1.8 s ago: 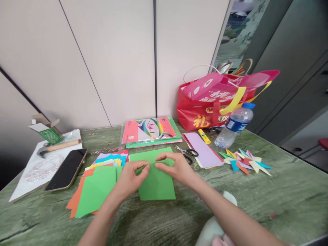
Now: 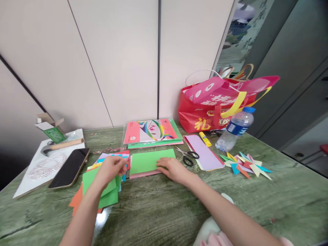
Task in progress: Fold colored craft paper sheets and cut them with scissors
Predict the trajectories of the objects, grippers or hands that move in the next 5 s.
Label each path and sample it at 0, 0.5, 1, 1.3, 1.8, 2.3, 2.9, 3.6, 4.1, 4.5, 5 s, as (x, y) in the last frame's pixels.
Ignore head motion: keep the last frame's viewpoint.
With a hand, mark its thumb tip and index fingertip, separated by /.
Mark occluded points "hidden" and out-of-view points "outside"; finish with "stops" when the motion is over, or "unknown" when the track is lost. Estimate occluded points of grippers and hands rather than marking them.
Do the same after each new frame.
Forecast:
green paper sheet: (152, 161) (150, 159) (147, 159) (152, 163) (155, 165) (158, 168) (159, 168) (160, 164) (159, 166) (160, 165) (163, 161)
left hand: (130, 159)/(127, 168) (144, 154)/(153, 159) (141, 152)/(140, 147) (146, 154)/(145, 150) (145, 159)/(145, 152) (149, 160)/(149, 153) (149, 161)/(150, 154) (151, 160)/(150, 151) (150, 159)/(146, 164) (149, 158)/(150, 156) (154, 162)/(155, 160)
right hand: (159, 168)/(158, 170) (159, 164)/(153, 164) (162, 158)/(160, 157) (158, 161)/(163, 147) (160, 159)/(157, 150) (163, 155)/(159, 153) (164, 154)/(163, 158) (169, 151)/(166, 154) (169, 151)/(166, 154) (169, 151)/(167, 155) (170, 149)/(167, 152)

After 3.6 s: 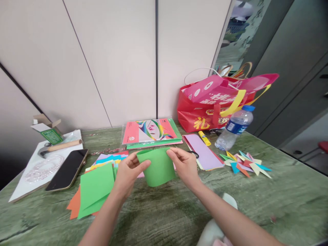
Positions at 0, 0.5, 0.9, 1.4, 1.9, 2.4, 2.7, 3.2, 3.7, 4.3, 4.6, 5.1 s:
green paper sheet: (157, 167) (156, 170) (156, 169) (158, 164) (157, 165) (148, 160) (148, 160) (149, 159) (153, 155) (157, 184) (157, 180) (161, 185)
left hand: (150, 161)/(148, 151) (149, 160)/(145, 165) (148, 159)/(149, 157) (153, 163)/(154, 160) (152, 164)/(152, 161) (144, 159)/(143, 158) (144, 160)/(144, 159) (143, 158)/(145, 155) (147, 160)/(150, 160) (154, 176)/(155, 186) (152, 176)/(146, 188) (156, 172)/(148, 183)
right hand: (168, 152)/(165, 154) (168, 152)/(166, 155) (168, 151)/(166, 155) (169, 149)/(166, 152) (168, 150)/(164, 152) (159, 163)/(162, 165) (160, 161)/(162, 165) (160, 160)/(162, 164) (163, 156)/(166, 160) (155, 173)/(152, 172) (166, 162)/(163, 165) (159, 165)/(160, 166)

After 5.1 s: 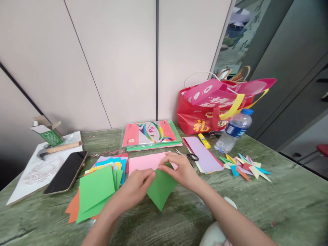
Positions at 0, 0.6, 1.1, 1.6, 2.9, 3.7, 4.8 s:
green paper sheet: (161, 188) (164, 186) (98, 187) (94, 190) stops
pink paper sheet: (148, 163) (148, 163) (148, 163) (148, 169) (151, 168) (149, 173) (149, 175)
left hand: (156, 174)/(148, 186) (147, 164)/(150, 155) (96, 168)/(98, 166) (134, 161)/(133, 171) (148, 163)/(142, 147) (145, 161)/(144, 155) (146, 163)/(144, 156)
right hand: (159, 168)/(160, 169) (163, 160)/(163, 161) (155, 180)/(151, 163) unknown

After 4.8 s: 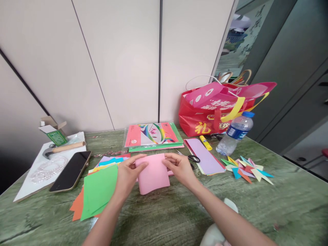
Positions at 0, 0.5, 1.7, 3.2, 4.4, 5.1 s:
pink paper sheet: (153, 174) (151, 174) (151, 173) (154, 167) stops
left hand: (149, 163)/(147, 156) (147, 162)/(145, 156) (147, 161)/(143, 153) (150, 163)/(150, 158) (153, 172)/(151, 173) (149, 162)/(150, 167)
right hand: (163, 161)/(161, 158) (161, 164)/(160, 160) (160, 172)/(164, 170) (165, 166)/(166, 166) (166, 166)/(166, 164) (166, 165)/(166, 164)

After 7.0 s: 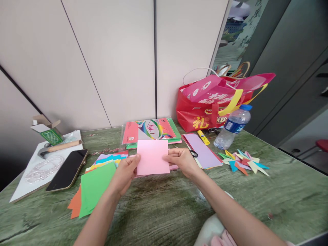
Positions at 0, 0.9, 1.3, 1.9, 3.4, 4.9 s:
pink paper sheet: (153, 157) (155, 152) (157, 166) (158, 176) (156, 162) (151, 168)
right hand: (163, 158)/(162, 156) (165, 154)/(165, 152) (165, 154)/(167, 138) (164, 161)/(162, 164) (164, 155)/(164, 146) (166, 155)/(166, 150)

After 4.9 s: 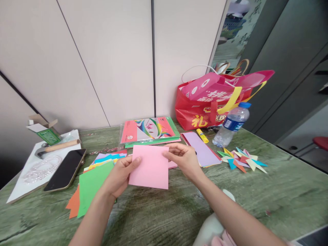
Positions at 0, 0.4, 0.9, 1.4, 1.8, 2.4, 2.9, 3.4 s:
pink paper sheet: (150, 167) (149, 168) (154, 147) (152, 144) (146, 146) (134, 144) (138, 145) (139, 145)
black-handled scissors: (192, 152) (192, 152) (192, 152) (192, 152) (192, 152) (181, 150) (179, 138) (170, 150)
left hand: (143, 159)/(148, 160) (142, 159)/(146, 163) (148, 155)/(153, 153) (146, 155)/(149, 153) (150, 155)/(149, 148) (139, 150)/(136, 142) (141, 153)/(140, 146) (141, 152)/(140, 145)
right hand: (164, 154)/(165, 149) (164, 155)/(163, 147) (169, 147)/(171, 146) (165, 150)/(166, 148) (159, 154)/(160, 153) (188, 154)/(184, 151) (180, 143)/(180, 134) (160, 156)/(163, 146)

